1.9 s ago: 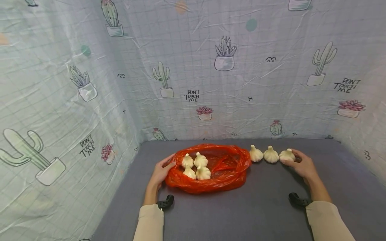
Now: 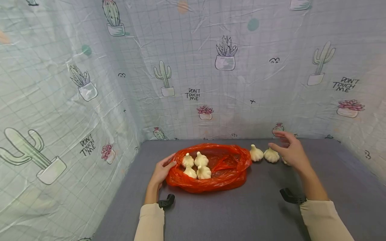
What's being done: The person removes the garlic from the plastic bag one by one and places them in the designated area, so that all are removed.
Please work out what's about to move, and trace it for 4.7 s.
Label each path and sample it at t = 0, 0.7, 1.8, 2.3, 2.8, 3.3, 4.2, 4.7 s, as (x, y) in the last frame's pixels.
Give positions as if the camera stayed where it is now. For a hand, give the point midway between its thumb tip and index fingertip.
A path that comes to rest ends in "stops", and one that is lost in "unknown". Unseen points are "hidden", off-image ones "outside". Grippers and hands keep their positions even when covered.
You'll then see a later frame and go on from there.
white garlic bulb: (204, 172) (204, 172) (205, 174) (205, 175) (206, 175) (209, 169) (217, 159) (222, 156)
right hand: (270, 137) (215, 165) (202, 174) (203, 177) (204, 177) (206, 170) (215, 159) (220, 156)

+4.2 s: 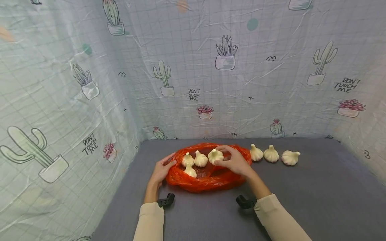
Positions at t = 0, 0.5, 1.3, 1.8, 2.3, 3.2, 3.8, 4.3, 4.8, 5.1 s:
white garlic bulb: (216, 157) (221, 154) (229, 149) (238, 145) (246, 142) (264, 145) (278, 144) (300, 142) (306, 145) (309, 147)
right hand: (214, 156) (218, 153) (227, 148) (236, 143) (246, 140) (265, 143) (281, 142) (300, 140) (305, 142) (307, 146)

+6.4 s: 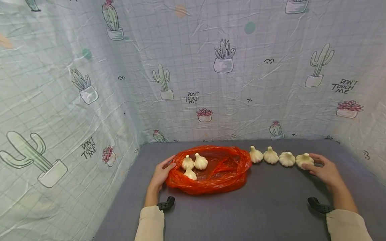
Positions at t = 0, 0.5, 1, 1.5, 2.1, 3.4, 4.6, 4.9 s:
right hand: (305, 160) (304, 161) (305, 161) (307, 159) (297, 146) (224, 169) (199, 162) (199, 162)

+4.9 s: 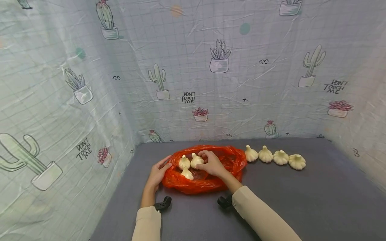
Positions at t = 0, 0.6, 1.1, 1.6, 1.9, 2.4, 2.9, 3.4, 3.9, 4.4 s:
white garlic bulb: (197, 161) (197, 161) (197, 161) (198, 162) (199, 161) (203, 161) (212, 161) (221, 162) (232, 163) (242, 162)
right hand: (195, 161) (195, 162) (195, 162) (196, 163) (197, 163) (201, 162) (210, 163) (220, 163) (232, 165) (242, 162)

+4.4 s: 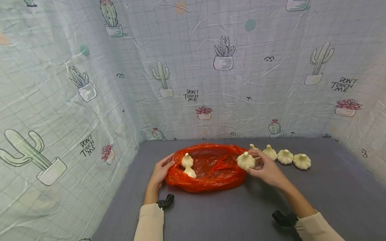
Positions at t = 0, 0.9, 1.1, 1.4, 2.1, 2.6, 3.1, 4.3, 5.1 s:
white garlic bulb: (245, 161) (259, 157) (260, 158) (260, 162) (261, 165) stops
right hand: (246, 162) (258, 157) (259, 158) (258, 161) (260, 164) (259, 167) (259, 166) (262, 162) (233, 166)

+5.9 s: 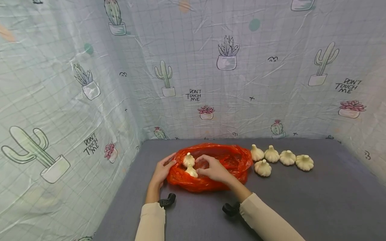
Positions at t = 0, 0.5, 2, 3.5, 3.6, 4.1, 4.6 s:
white garlic bulb: (191, 172) (191, 172) (201, 165) (232, 168) (234, 168) (240, 167) (247, 162)
right hand: (194, 168) (190, 174) (200, 166) (232, 169) (234, 169) (240, 168) (248, 162)

